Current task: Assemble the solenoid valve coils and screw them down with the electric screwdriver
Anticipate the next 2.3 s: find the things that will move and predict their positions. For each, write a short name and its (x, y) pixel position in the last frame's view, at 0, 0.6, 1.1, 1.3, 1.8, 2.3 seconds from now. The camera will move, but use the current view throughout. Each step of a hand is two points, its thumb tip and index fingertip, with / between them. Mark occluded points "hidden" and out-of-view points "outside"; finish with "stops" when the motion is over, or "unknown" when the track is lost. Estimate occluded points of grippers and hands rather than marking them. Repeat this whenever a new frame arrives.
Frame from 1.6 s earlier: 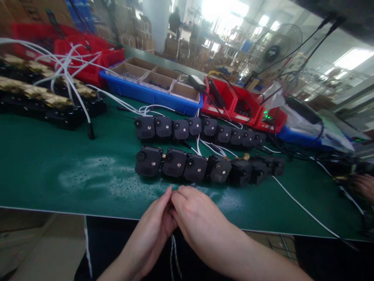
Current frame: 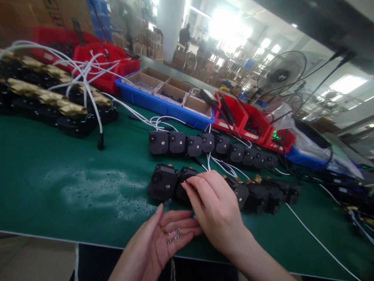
right hand: (188, 185)/(185, 191) (190, 183)/(187, 192) (195, 187)/(191, 191) (193, 188)/(189, 193) (187, 183)/(185, 187) (184, 182)/(184, 189)

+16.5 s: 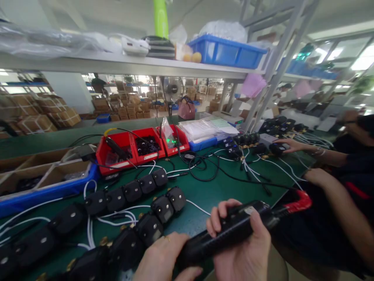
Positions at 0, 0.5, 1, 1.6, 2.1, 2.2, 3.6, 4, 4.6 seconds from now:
black electric screwdriver: (227, 233) (232, 229) (206, 215) (206, 215) (200, 211) (200, 212) hidden hidden (182, 224)
left hand: (195, 271)/(193, 247) (168, 203)/(176, 179) (173, 207)/(185, 188) (173, 206)/(185, 189) (173, 207)/(184, 190) (173, 208)/(184, 190) (155, 224)/(164, 199) (159, 216)/(168, 194) (160, 216)/(169, 197)
right hand: (253, 207)/(231, 205) (270, 254)/(228, 215) (221, 229)/(217, 212) (224, 219)/(217, 212) (212, 219)/(209, 209) (209, 219)/(209, 208) unknown

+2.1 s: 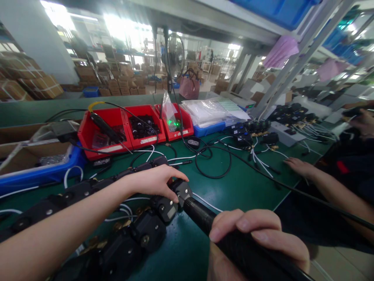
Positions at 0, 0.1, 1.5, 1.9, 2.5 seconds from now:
black electric screwdriver: (240, 244) (239, 245) hidden hidden (210, 265)
left hand: (177, 204)/(189, 183) (177, 204)/(189, 183) (156, 226)/(165, 194) (161, 217)/(171, 188) (162, 217)/(171, 191)

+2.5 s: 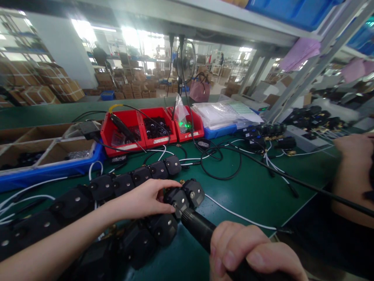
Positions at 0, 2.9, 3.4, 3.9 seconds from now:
black electric screwdriver: (228, 251) hidden outside outside
left hand: (175, 212)/(183, 189) (129, 274)/(152, 222) (132, 274)/(152, 223) outside/(141, 223)

